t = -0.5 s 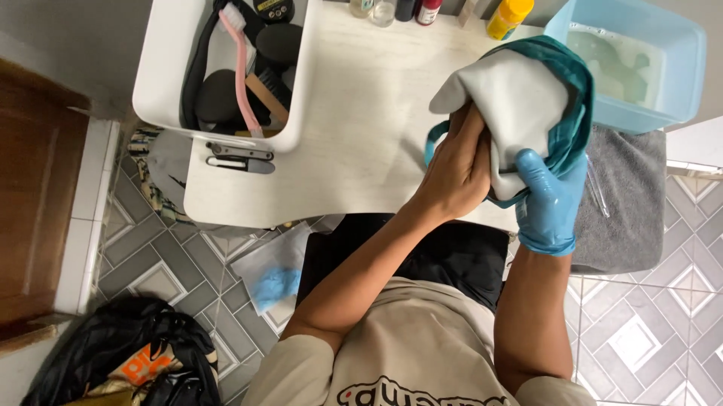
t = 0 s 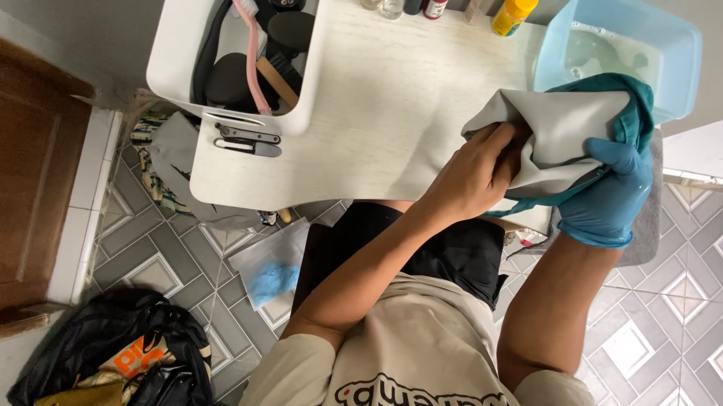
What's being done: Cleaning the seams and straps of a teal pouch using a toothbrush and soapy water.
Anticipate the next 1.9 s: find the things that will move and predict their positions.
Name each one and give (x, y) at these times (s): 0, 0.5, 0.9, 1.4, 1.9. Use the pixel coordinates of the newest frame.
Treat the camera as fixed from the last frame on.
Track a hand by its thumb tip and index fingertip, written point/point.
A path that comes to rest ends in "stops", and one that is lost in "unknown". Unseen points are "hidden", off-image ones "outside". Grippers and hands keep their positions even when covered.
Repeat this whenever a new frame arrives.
teal pouch with light gray lining: (563, 138) (526, 110) (519, 110) (518, 119) (510, 59)
left hand: (509, 155)/(521, 149) (490, 142)/(479, 107) (472, 116)/(472, 92) (471, 97)/(469, 110) (448, 23)/(456, 11)
right hand: (595, 147)/(614, 95) (532, 139)/(572, 97) (573, 112)/(573, 76) (610, 54)/(594, 68) (574, 30)/(568, 13)

